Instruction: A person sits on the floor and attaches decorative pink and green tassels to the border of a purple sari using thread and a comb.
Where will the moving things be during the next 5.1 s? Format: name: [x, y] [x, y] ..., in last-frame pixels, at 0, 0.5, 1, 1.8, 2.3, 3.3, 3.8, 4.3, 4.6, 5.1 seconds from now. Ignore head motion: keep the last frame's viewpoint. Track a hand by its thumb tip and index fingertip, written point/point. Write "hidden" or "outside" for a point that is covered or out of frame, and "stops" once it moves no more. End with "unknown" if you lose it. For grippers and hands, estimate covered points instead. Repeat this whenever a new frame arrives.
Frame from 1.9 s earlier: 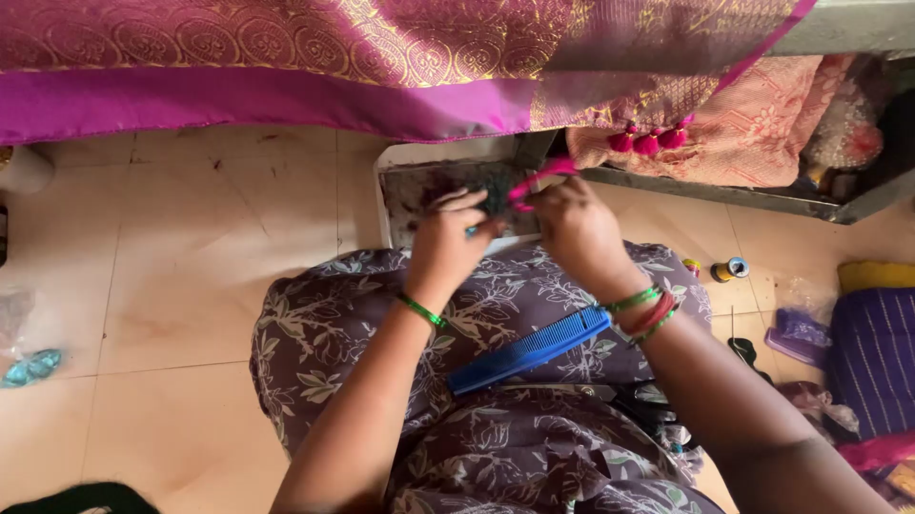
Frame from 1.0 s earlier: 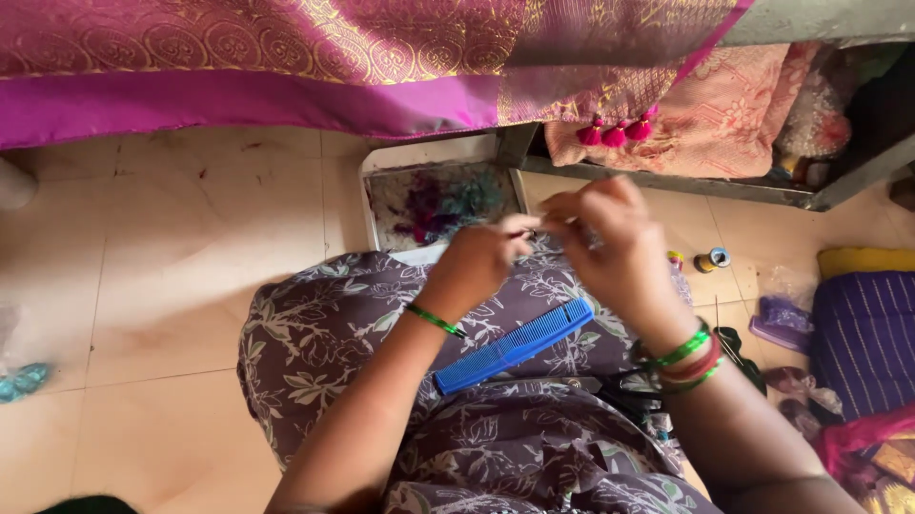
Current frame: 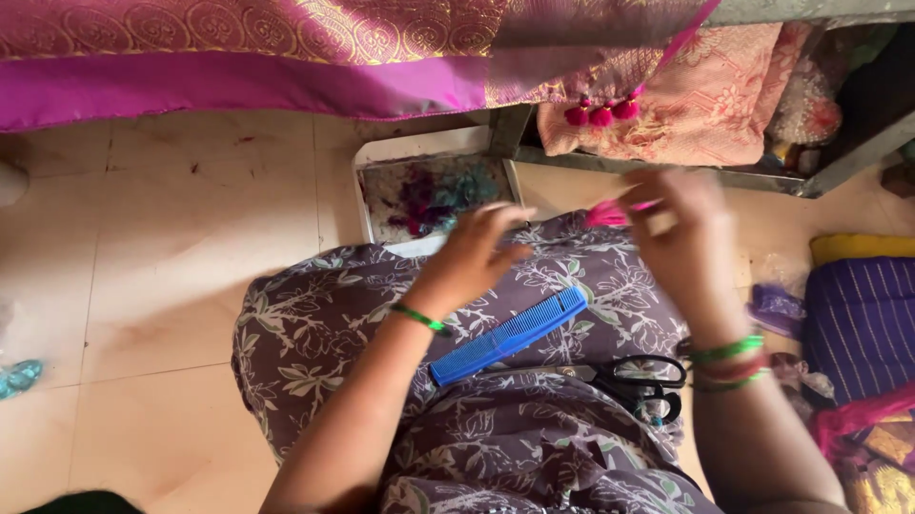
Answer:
pink thread bundle: [612, 213] [447, 267] [367, 314] [285, 346] stops
dark green thread bundle with needle: hidden hidden hidden hidden hidden [584, 272] [688, 262] [676, 255] [671, 241] [502, 249]
left hand: [533, 244]/[527, 221] [393, 277]/[391, 276] [305, 314]/[309, 270] [524, 311]/[533, 302] [560, 304]/[551, 297] [558, 304]/[559, 314] [513, 327]/[508, 325] [480, 308]/[475, 311] [464, 274]/[464, 253] [496, 236]/[502, 231]
right hand: [631, 204]/[632, 184] [503, 260]/[513, 243] [692, 232]/[693, 215] [722, 307]/[737, 300] unknown

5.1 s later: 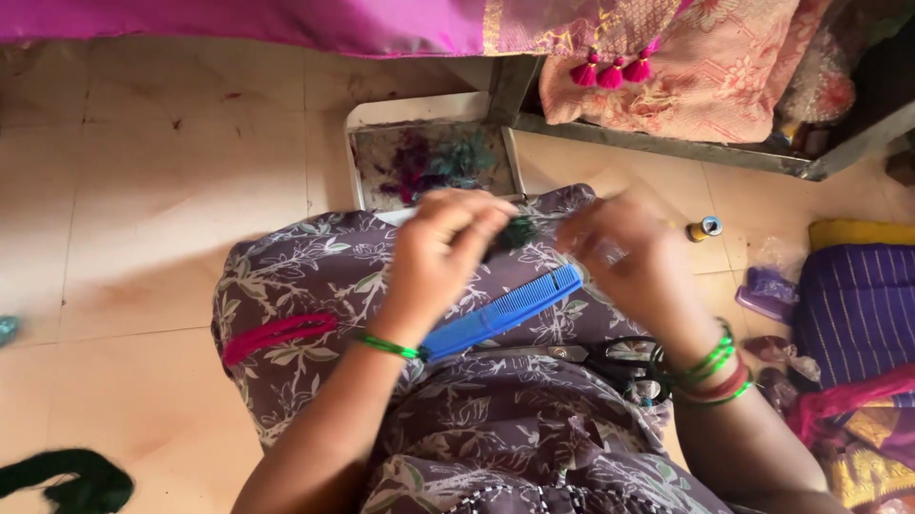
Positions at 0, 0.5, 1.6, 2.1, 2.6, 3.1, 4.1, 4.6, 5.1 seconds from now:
blue plastic comb: [503, 313] [549, 284] [652, 230] [657, 234] [704, 227] [633, 235] [710, 228] [687, 230] [729, 252]
dark green thread bundle with needle: [509, 234] [432, 210] [611, 262] [582, 260] [598, 261] [580, 256] [583, 255] [577, 253] [574, 252]
left hand: [504, 220]/[510, 215] [472, 189]/[480, 181] [547, 248]/[559, 260] [492, 247]/[505, 257] [490, 248]/[501, 256] [473, 243]/[485, 252] [462, 245]/[475, 251] [462, 247]/[474, 252] [453, 248]/[466, 253]
right hand: [572, 238]/[576, 220] [587, 297]/[561, 274] [690, 274]/[701, 273] [676, 279]/[691, 278] [702, 273]/[714, 279] [676, 280]/[685, 275] [704, 285]/[712, 280] [693, 294]/[696, 283] [721, 294]/[728, 298]

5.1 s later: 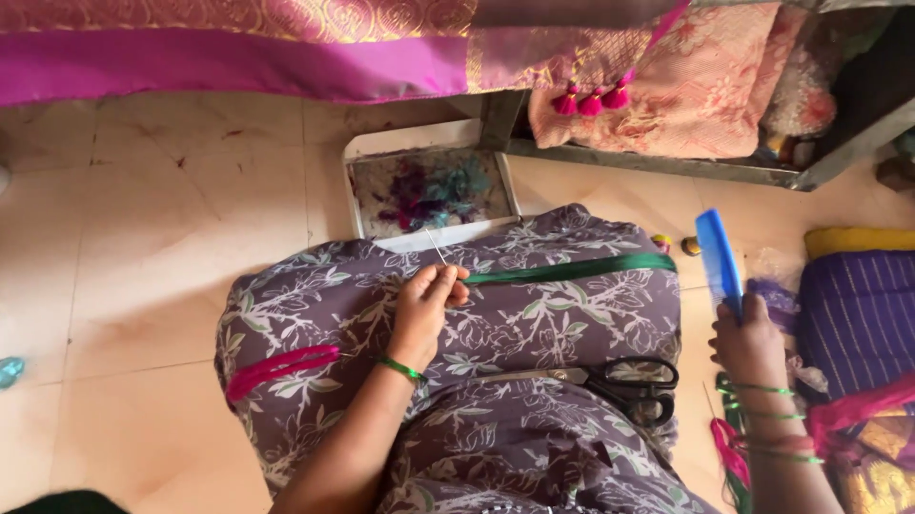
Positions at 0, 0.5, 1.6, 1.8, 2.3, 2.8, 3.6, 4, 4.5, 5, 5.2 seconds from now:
blue plastic comb: [721, 264] [697, 258] [566, 356] stops
dark green thread bundle with needle: [569, 270] [571, 273] [543, 242] [570, 221] [676, 204] [571, 213] [541, 218] [545, 203] [557, 199] stops
purple and gold sari: [376, 43] [376, 43] [376, 43] [376, 43] [376, 43] [389, 19] [398, 25] [395, 40] [392, 54] stops
left hand: [450, 270]/[463, 275] [452, 274]/[464, 280] [541, 244]/[546, 233] [561, 256]/[560, 255] [478, 226]/[470, 229] [553, 151]/[563, 149] [571, 171]/[581, 165] [571, 131]/[587, 167] [601, 116]/[614, 134] [583, 125]/[590, 168] [575, 144]/[593, 178]
right hand: [715, 305]/[723, 309] [697, 307]/[712, 299] [553, 247]/[553, 233] [617, 192]/[621, 185] [844, 146]/[821, 148] [583, 169]/[576, 181] [594, 176]/[595, 167] [575, 179]/[578, 168] [590, 179]/[569, 181] [583, 173]/[580, 172] [590, 165]/[590, 156]

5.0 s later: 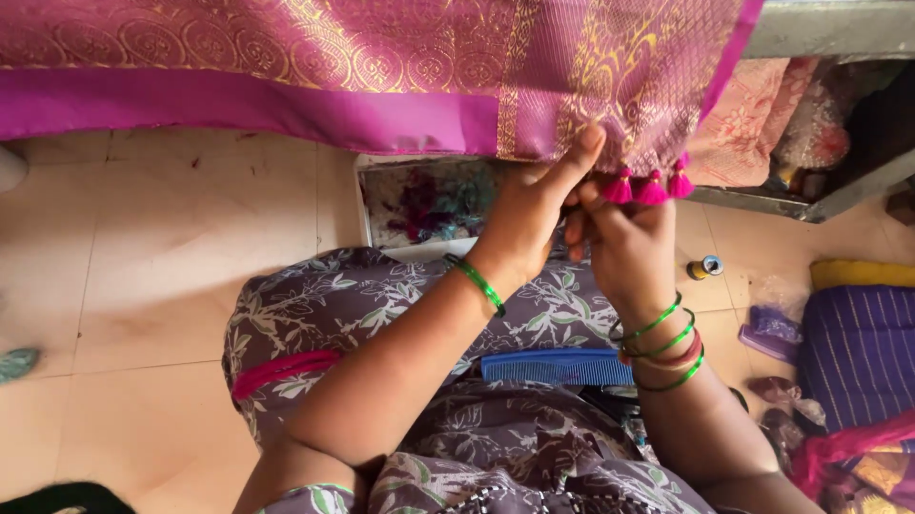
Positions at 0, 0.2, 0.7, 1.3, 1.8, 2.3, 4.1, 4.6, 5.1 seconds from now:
dark green thread bundle with needle: [568, 217] [565, 216] [574, 201] [586, 180] [582, 176] [592, 174] hidden [550, 237] [562, 174]
purple and gold sari: [417, 67] [417, 70] [425, 70] [416, 76] [418, 76] [422, 84] [439, 85] [408, 68] [412, 73]
left hand: [592, 142]/[598, 183] [584, 160]/[601, 193] [599, 167]/[611, 172] [589, 138]/[613, 167] [586, 136]/[607, 157] [595, 137]/[616, 134] [583, 175]/[593, 157] [567, 152]/[584, 155] [554, 178]/[565, 187]
right hand: [591, 188]/[588, 186] [598, 181]/[598, 172] [636, 153]/[645, 145] [649, 111]/[673, 115] [658, 100]/[660, 105] [658, 108]/[672, 113] unknown

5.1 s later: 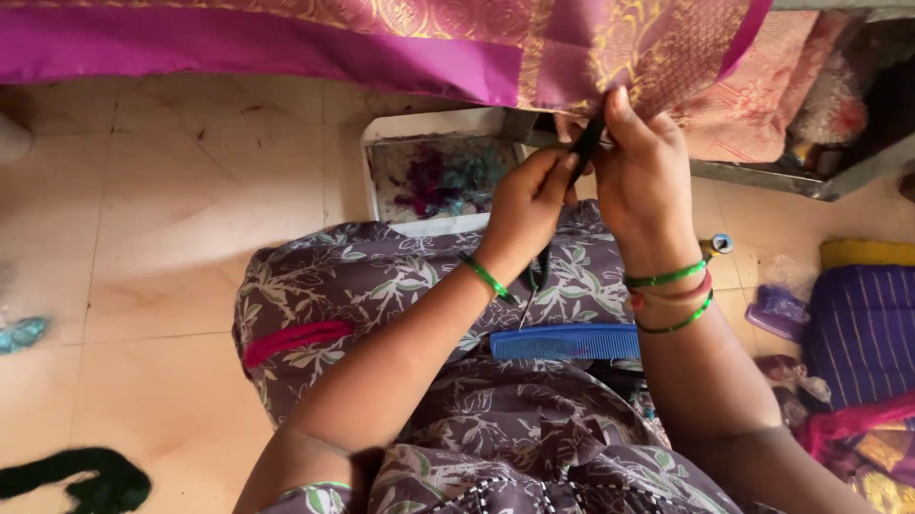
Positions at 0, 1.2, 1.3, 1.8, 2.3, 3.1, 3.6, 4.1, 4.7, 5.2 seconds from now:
blue plastic comb: [570, 343] [570, 343] [570, 343] [570, 343] [570, 343] [570, 343] [570, 343] [570, 343] [577, 341] [642, 314]
dark green thread bundle with needle: [580, 153] [619, 196] [622, 194] [621, 194] [563, 233] [551, 227] [559, 237] [585, 217] [550, 203] [550, 203]
purple and gold sari: [429, 40] [434, 49] [437, 46] [448, 40] [434, 41] [436, 35] [446, 36] [440, 38] [431, 55] [426, 57]
left hand: [571, 157]/[582, 168] [609, 109]/[614, 117] [610, 107]/[616, 120] [599, 146]/[615, 125] [592, 135]/[607, 135] [604, 111]/[600, 136] [603, 139]/[592, 127] [616, 117]/[618, 114] [604, 86]/[601, 74] [595, 88]/[586, 93]
right hand: [617, 94]/[592, 102] [630, 222]/[609, 246] [633, 230]/[611, 254] [628, 234]/[605, 254] [599, 185]/[579, 182] [602, 135]/[588, 132] [622, 106]/[620, 96] [615, 187]/[598, 189] [582, 363]/[563, 333] [635, 328]/[620, 314]

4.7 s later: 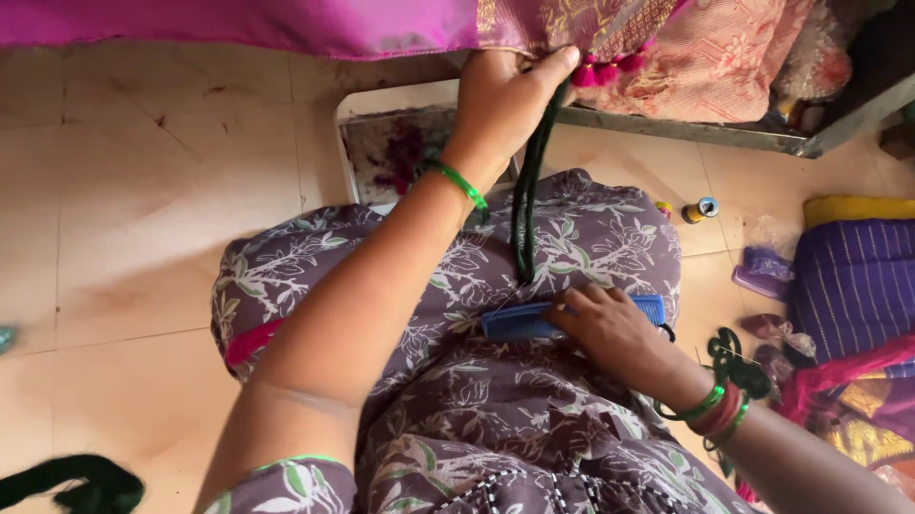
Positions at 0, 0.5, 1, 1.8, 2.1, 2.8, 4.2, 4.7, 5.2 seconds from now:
blue plastic comb: [560, 318] [624, 288] [702, 112] [700, 138] [691, 135] [557, 323] [541, 332] stops
dark green thread bundle with needle: [528, 178] [527, 178] [544, 186] [541, 191] [546, 182] [521, 227] [543, 201] [520, 241] [529, 201]
purple and gold sari: [393, 24] [389, 28] [398, 20] [410, 8] outside outside outside outside [396, 0]
left hand: [577, 52]/[573, 39] [568, 55]/[560, 60] [582, 67]/[583, 82] [577, 66]/[571, 86] [578, 65]/[573, 84] [586, 92]/[580, 113] [583, 94]/[585, 102] [569, 117]/[567, 112] [578, 95]/[589, 99]
right hand: [568, 340]/[548, 311] [620, 303]/[604, 290] [663, 121]/[643, 90] [647, 142]/[629, 118] [654, 133]/[635, 107] [577, 325]/[546, 301] [601, 121]/[591, 130] [598, 82]/[578, 71] [583, 116]/[568, 116]

